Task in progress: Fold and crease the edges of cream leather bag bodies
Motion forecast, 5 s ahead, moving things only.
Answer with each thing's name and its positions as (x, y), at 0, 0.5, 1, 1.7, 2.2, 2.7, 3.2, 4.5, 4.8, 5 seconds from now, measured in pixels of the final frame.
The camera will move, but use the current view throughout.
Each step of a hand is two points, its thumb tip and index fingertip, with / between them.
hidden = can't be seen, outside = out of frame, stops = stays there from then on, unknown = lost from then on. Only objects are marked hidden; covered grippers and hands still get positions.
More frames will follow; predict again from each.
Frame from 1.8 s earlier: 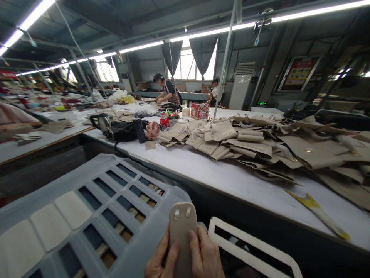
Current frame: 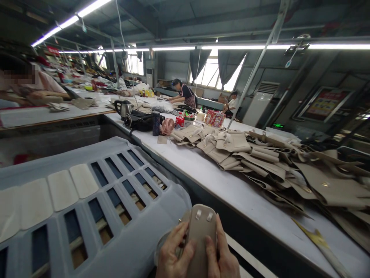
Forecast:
cream leather bag with studded oval base: (201, 246) (203, 247) (203, 250) (201, 249) (201, 249) (212, 254) (209, 253) (210, 253) (205, 261) (205, 261)
left hand: (192, 241)/(190, 220) (199, 228)/(195, 205) (199, 232)/(196, 211) (194, 235)/(194, 219) (191, 230)/(191, 225) (204, 234)/(207, 224) (201, 240)/(206, 226) (218, 271)/(210, 223) outside/(205, 220) (213, 275)/(208, 220)
right hand: (212, 238)/(216, 219) (215, 242)/(222, 228) (217, 232)/(218, 217) (215, 237)/(215, 227) (216, 235)/(216, 225) (224, 236)/(223, 224) (225, 240)/(226, 226) (217, 256)/(211, 252) unknown

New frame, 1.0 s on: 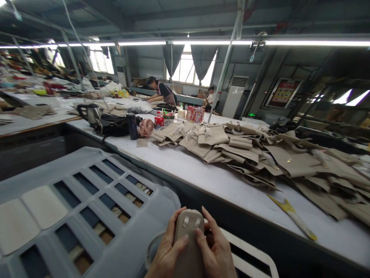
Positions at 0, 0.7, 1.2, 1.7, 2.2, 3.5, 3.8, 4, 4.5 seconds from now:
cream leather bag with studded oval base: (188, 249) (186, 248) (187, 248) (197, 250) (195, 249) (195, 250) (193, 258) (190, 260) (189, 263)
left hand: (183, 233)/(180, 211) (178, 237)/(178, 220) (176, 232)/(177, 226) (188, 233)/(191, 222) (186, 239)/(190, 224) (204, 265)/(195, 219) outside/(190, 218) (199, 271)/(192, 217) (191, 236)/(190, 217)
right hand: (200, 227)/(201, 212) (199, 233)/(199, 222) (199, 230)/(200, 220) (208, 229)/(207, 217) (208, 232)/(209, 219) (202, 251)/(196, 249) unknown

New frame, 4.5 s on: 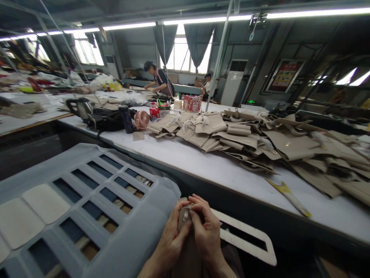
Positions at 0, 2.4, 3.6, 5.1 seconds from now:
cream leather bag with studded oval base: (187, 246) (159, 239) (169, 252) (168, 255)
left hand: (188, 221)/(188, 204) (148, 223)/(147, 205) (153, 215)/(166, 204) (161, 214)/(163, 208)
right hand: (194, 211)/(190, 212) (169, 232)/(168, 234) (178, 259)/(177, 235) (177, 255)/(184, 255)

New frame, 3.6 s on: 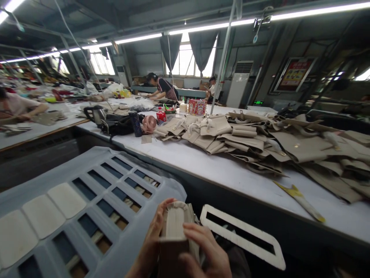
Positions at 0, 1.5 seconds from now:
right hand: (184, 250)/(183, 229) (183, 248)/(189, 249)

